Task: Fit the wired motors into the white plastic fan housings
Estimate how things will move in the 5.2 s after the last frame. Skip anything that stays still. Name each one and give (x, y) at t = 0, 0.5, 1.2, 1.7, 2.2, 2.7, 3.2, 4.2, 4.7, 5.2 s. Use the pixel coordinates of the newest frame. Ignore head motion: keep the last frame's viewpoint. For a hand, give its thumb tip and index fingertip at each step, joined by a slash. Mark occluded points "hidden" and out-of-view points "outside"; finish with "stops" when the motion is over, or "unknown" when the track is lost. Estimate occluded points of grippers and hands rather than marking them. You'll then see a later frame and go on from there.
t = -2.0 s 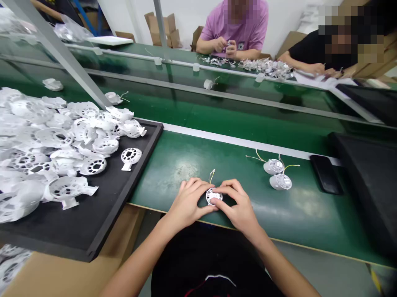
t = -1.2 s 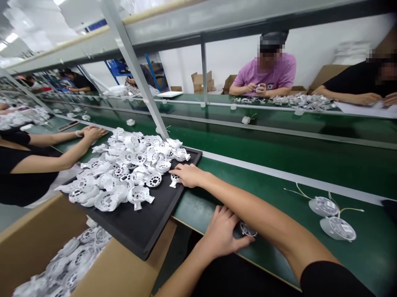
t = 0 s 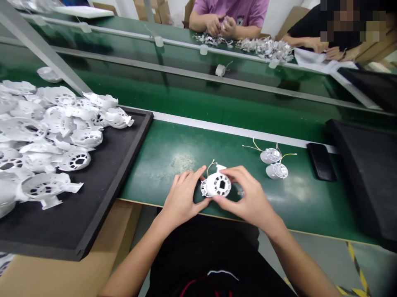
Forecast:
white wired motor: (207, 188) (209, 187) (236, 165) (215, 95) (150, 74) stops
white plastic fan housing: (218, 185) (209, 187) (232, 162) (215, 96) (150, 74) stops
white wired motor: (270, 156) (270, 156) (270, 156) (231, 170) (219, 184) stops
white wired motor: hidden hidden hidden hidden hidden hidden (203, 90) (203, 90) (239, 121) (253, 147)
white wired motor: hidden hidden hidden hidden hidden hidden (262, 110) (262, 110) (262, 110) (243, 114)
left hand: (208, 196)/(207, 168) (204, 198)/(206, 169) (225, 157)/(224, 148) (214, 106)/(213, 91) (223, 193)/(224, 177) (227, 200)/(225, 177) (16, 208)/(45, 197) (176, 106)/(175, 101) (238, 127)/(243, 109) (243, 118)/(238, 112)
right hand: (219, 193)/(221, 171) (208, 198)/(205, 178) (238, 175)/(237, 155) (232, 167)/(238, 167) (223, 190)/(222, 184) (223, 186)/(220, 185) (224, 189)/(222, 184) (243, 175)/(247, 163) (245, 175)/(247, 164) (243, 178)/(245, 166)

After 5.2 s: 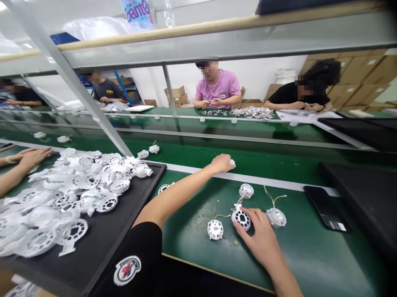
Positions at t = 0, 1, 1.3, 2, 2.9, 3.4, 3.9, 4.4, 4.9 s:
white wired motor: (154, 149) (137, 142) (153, 154) (137, 153) hidden hidden hidden hidden hidden
white plastic fan housing: (154, 149) (137, 142) (153, 154) (137, 153) hidden hidden hidden hidden hidden
white wired motor: (215, 229) (215, 229) (215, 229) (215, 229) (209, 225) (188, 155) (180, 161) stops
white plastic fan housing: (241, 219) hidden hidden (216, 217) (205, 221) (188, 156) (180, 161) stops
white plastic fan housing: (165, 190) (165, 190) (165, 190) (165, 190) (165, 190) (169, 202) (244, 233) (238, 229) (203, 228)
white wired motor: (231, 163) (220, 189) (220, 189) (220, 189) (220, 189) (220, 189) (214, 199) (207, 230) (204, 228)
left hand: (234, 165)/(230, 161) (157, 148)/(156, 144) (148, 158)/(151, 156) (169, 225)/(165, 201) (207, 229)/(211, 216) (191, 155)/(189, 151) (217, 202)/(219, 199) (205, 232)/(210, 230) (204, 244)/(204, 210)

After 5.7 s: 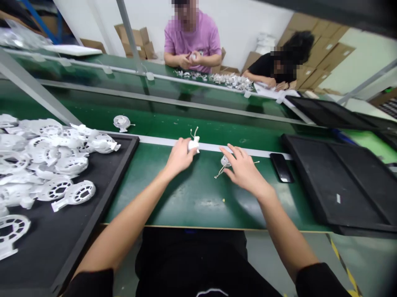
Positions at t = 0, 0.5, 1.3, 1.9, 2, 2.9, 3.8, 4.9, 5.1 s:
white wired motor: (250, 179) (250, 179) (250, 179) (250, 179) (250, 179) (250, 179) (250, 179) (243, 175) (244, 173)
white plastic fan housing: (194, 146) (146, 131) stops
white wired motor: (226, 162) (210, 189) (204, 197) (204, 198) (201, 199) (200, 194) (202, 195) (211, 136) (211, 136)
white wired motor: (194, 146) (146, 131) stops
white plastic fan housing: (81, 192) (81, 192) (81, 192) (81, 192) (81, 192) (216, 206) (202, 196) (211, 136) (211, 136)
white wired motor: hidden hidden (216, 127) (216, 127) (216, 127) (216, 127) (216, 127) (175, 111) (181, 119)
left hand: (195, 150)/(193, 144) (204, 184)/(203, 168) (206, 203)/(203, 181) (200, 203)/(198, 186) (165, 196)/(162, 180) (203, 217)/(207, 203) (198, 207)/(200, 185) (187, 111)/(184, 105) (191, 122)/(187, 117)
right hand: (222, 170)/(217, 152) (209, 184)/(210, 174) (207, 194)/(199, 190) (209, 202)/(203, 198) (208, 203)/(202, 199) (215, 215)/(211, 187) (196, 206)/(200, 192) (245, 176)/(243, 171) (242, 176)/(243, 165)

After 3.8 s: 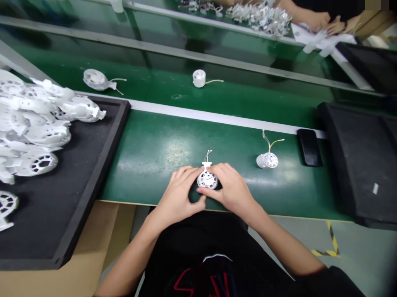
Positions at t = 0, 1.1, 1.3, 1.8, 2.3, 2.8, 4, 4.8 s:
white wired motor: (267, 161) (259, 158) (263, 156) (260, 156) (260, 156) (260, 156) (217, 186) (227, 176)
white wired motor: (207, 180) (224, 104) stops
white plastic fan housing: (207, 180) (224, 104) stops
white wired motor: (199, 78) (175, 57) (184, 71) (201, 184) (201, 186) (200, 185) (168, 160) (168, 160)
left hand: (203, 192)/(206, 167) (192, 62)/(187, 52) (197, 80)/(192, 73) (199, 196)/(189, 166) (205, 194)/(203, 176) (203, 192)/(203, 177) (220, 195)/(219, 177) (38, 179)/(41, 162)
right hand: (200, 191)/(206, 176) (263, 159)/(261, 153) (261, 160)/(265, 146) (210, 187)/(204, 177) (204, 191)/(202, 187) (205, 186)/(199, 182) (219, 190)/(217, 183) (232, 183)/(232, 174)

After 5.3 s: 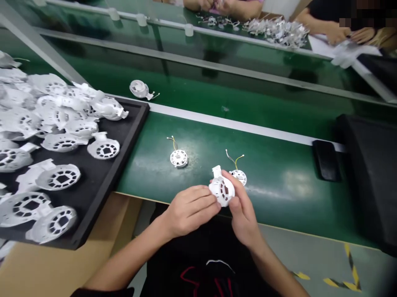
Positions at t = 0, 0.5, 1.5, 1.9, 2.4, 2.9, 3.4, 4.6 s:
white wired motor: (238, 177) (239, 177) (243, 162) (211, 89) (105, 65) stops
white wired motor: (179, 158) (179, 158) (179, 158) (179, 158) (179, 158) (179, 158) (200, 165) (257, 132)
white plastic fan housing: (221, 190) (240, 176) (242, 161) (210, 90) (105, 65) stops
white plastic fan housing: hidden hidden hidden hidden hidden hidden (248, 160) (277, 126)
left hand: (212, 208)/(221, 210) (232, 186)/(231, 153) (241, 160)/(241, 156) (223, 90)/(218, 86) (141, 125)/(137, 110) (201, 184)/(201, 177) (197, 171)/(188, 146) (244, 123)/(243, 124)
right hand: (230, 203)/(223, 174) (233, 186)/(240, 168) (230, 176)/(234, 154) (259, 142)/(262, 123) (247, 148)/(246, 135) (223, 189)/(224, 165) (233, 167)/(231, 152) (246, 149)/(254, 129)

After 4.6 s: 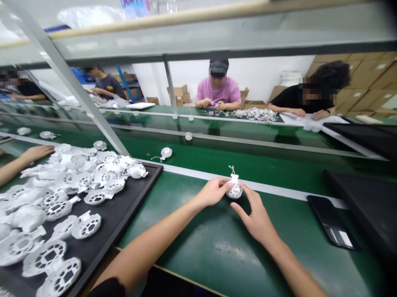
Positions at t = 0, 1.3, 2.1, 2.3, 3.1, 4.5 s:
white wired motor: (234, 191) (217, 156) stops
white plastic fan housing: (234, 189) (217, 156) stops
white wired motor: (189, 136) hidden (229, 201) (229, 200) (231, 204) (223, 214)
right hand: (235, 204)/(240, 185) (248, 194)/(249, 183) (232, 210)/(233, 211) (234, 208)/(234, 210) (239, 205)/(238, 210) (232, 215)/(230, 212)

